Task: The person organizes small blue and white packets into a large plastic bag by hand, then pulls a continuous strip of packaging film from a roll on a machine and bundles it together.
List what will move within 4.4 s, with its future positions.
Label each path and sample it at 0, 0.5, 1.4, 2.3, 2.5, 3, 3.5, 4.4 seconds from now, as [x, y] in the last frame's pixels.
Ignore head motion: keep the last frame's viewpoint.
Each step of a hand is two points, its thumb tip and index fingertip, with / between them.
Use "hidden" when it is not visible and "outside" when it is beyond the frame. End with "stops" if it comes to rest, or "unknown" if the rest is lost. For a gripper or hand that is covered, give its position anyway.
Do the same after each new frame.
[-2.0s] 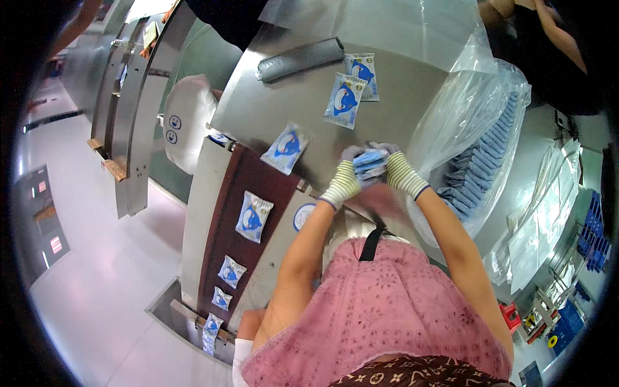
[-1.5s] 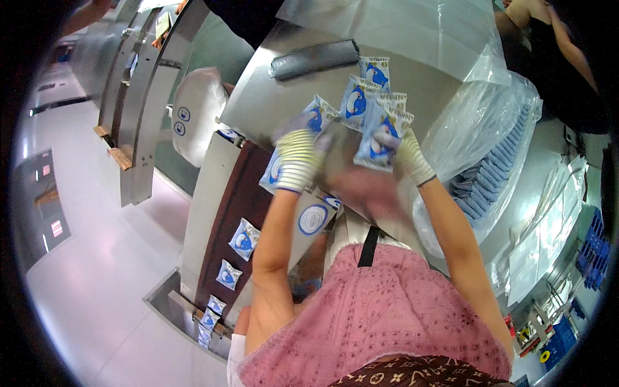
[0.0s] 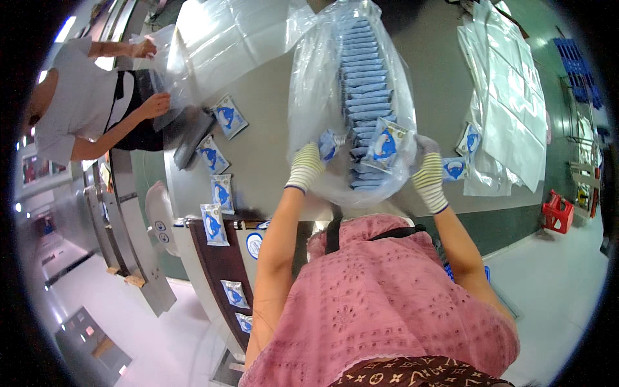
bunch of blue and white packets: [385, 145] [374, 140] [348, 181] [342, 186] [348, 185] [339, 191] hidden hidden
small bunch of blue and white packets: [455, 168] [455, 168] [459, 183] [460, 144] [460, 138] [334, 162] [336, 185] [341, 182]
bunch of blue and white packets: hidden hidden hidden hidden [216, 195] [216, 195] [216, 195] [280, 182]
left hand: [330, 159]/[321, 140] [340, 176]/[339, 159] [335, 191]/[336, 171] [334, 193]/[335, 170] [335, 198]/[339, 172] [323, 206]/[310, 179] [305, 182]/[308, 170] [285, 189]/[271, 179]
right hand: [406, 159]/[415, 144] [369, 159]/[360, 140] [460, 194]/[465, 179] [463, 144]/[467, 146] [454, 137]/[460, 132] [348, 179]/[338, 154] [347, 189]/[331, 169] [357, 205]/[335, 168]

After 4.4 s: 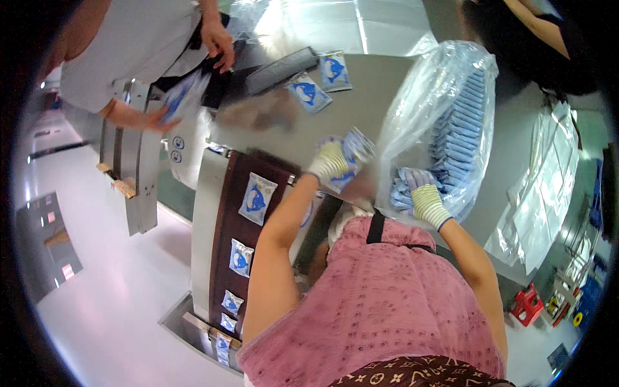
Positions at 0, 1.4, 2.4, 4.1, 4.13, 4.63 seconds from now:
bunch of blue and white packets: [350, 158] [419, 159] [413, 169] [409, 161] [409, 161] hidden
bunch of blue and white packets: hidden hidden [283, 142] [344, 125] [346, 123] [428, 128]
left hand: [356, 167]/[344, 151] [428, 171]/[432, 149] [415, 156]/[413, 144] [346, 138]/[328, 119] [348, 137]/[332, 117] [413, 146]/[423, 120]
right hand: [408, 212]/[410, 171] [415, 205]/[424, 180] [413, 175]/[419, 142] [413, 175]/[421, 144] [413, 174]/[421, 143] [427, 173]/[435, 152]

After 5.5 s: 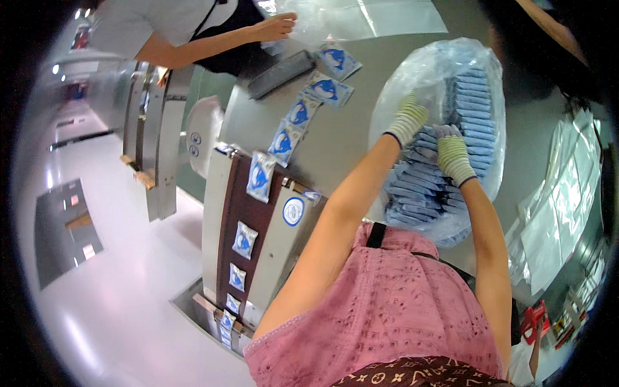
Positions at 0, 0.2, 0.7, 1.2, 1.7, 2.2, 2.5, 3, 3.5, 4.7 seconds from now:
bunch of blue and white packets: hidden hidden [266, 182] [322, 147] [321, 102] [353, 73] [381, 96] [443, 100] [438, 117] [453, 129]
left hand: [426, 107]/[416, 99] [414, 141]/[415, 122] [273, 192]/[257, 178] [319, 156]/[312, 139] [327, 102]/[324, 92] [365, 71]/[345, 71] [386, 102]/[376, 84] [442, 120]/[445, 87] [435, 97]/[439, 98] [292, 139]/[280, 120]
right hand: [426, 152]/[436, 127] [432, 150]/[441, 127] [437, 146]/[445, 125] [437, 147]/[445, 127] [433, 150]/[442, 129] [429, 152]/[439, 133] [425, 150]/[437, 130] [425, 158]/[438, 136] [435, 129]/[445, 103] [445, 124]/[455, 103]

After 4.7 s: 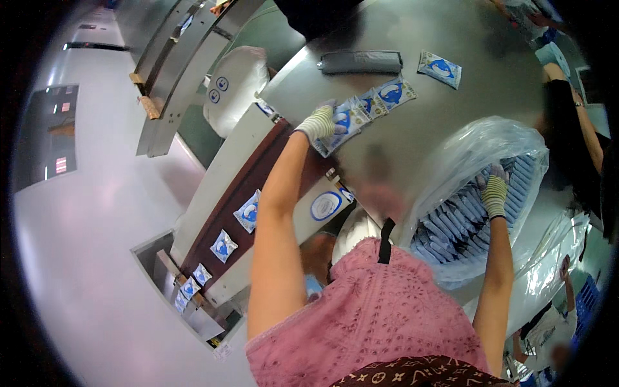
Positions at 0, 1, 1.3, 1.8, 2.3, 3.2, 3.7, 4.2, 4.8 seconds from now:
bunch of blue and white packets: [339, 126] [404, 158] [406, 158] [418, 176] [504, 193] [505, 162] [501, 158] [501, 167] [501, 167]
left hand: [342, 132]/[336, 107] [401, 159]/[413, 156] [402, 156]/[406, 152] [358, 155]/[348, 134] [489, 231]/[501, 195] [494, 171]/[502, 146] [505, 169]/[506, 161] [494, 145]/[488, 144] [453, 159]/[457, 138]
right hand: [479, 177]/[493, 163] [406, 189]/[415, 145] [407, 176]/[413, 144] [420, 197]/[414, 180] [517, 214]/[507, 199] [536, 200]/[536, 192] [526, 191]/[512, 183] [533, 192]/[532, 183] [500, 162]/[513, 146]

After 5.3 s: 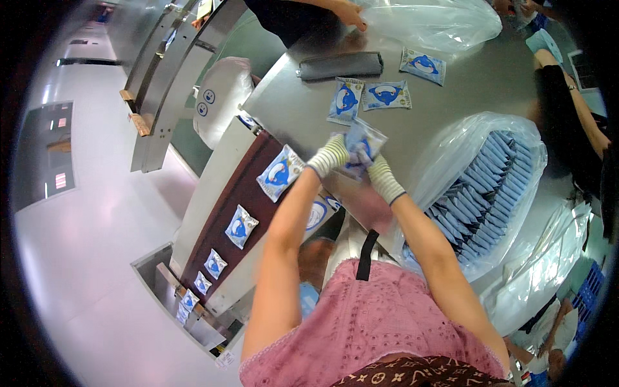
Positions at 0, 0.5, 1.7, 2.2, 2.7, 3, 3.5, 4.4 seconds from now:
bunch of blue and white packets: [360, 147] [419, 183] [505, 121] [521, 142] [528, 122] stops
left hand: [359, 160]/[356, 144] [324, 145]/[315, 137] [489, 137]/[488, 105] [495, 152]/[504, 125] [501, 131]/[491, 106] [482, 137]/[479, 118] [433, 206]/[437, 188] [477, 78]/[472, 83]
right hand: [362, 152]/[362, 148] [420, 193]/[417, 180] [481, 168]/[486, 151] [543, 178]/[530, 171] [540, 177]/[527, 161] [536, 196]/[528, 179] [502, 272]/[521, 262] [556, 158]/[555, 148]

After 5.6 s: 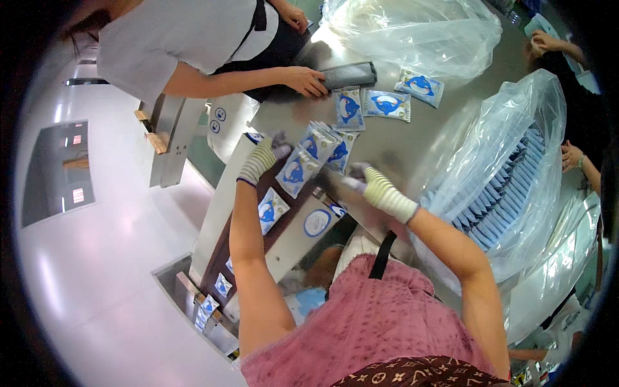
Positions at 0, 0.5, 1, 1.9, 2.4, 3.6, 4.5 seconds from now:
bunch of blue and white packets: [309, 157] [363, 161] [381, 180] [454, 271] [463, 285] stops
bunch of blue and white packets: hidden hidden hidden [309, 164] [309, 164] [378, 180] [455, 293]
left hand: [291, 148]/[288, 134] [354, 158]/[361, 143] [388, 196]/[400, 174] [448, 288]/[464, 273] [336, 211]/[337, 195] [353, 179]/[365, 162] [363, 152]/[372, 146]
right hand: [345, 184]/[351, 168] [373, 157]/[362, 155] [399, 185]/[393, 166] [450, 342]/[472, 325] [447, 294]/[466, 264] [376, 195]/[386, 185] [433, 308]/[457, 288]

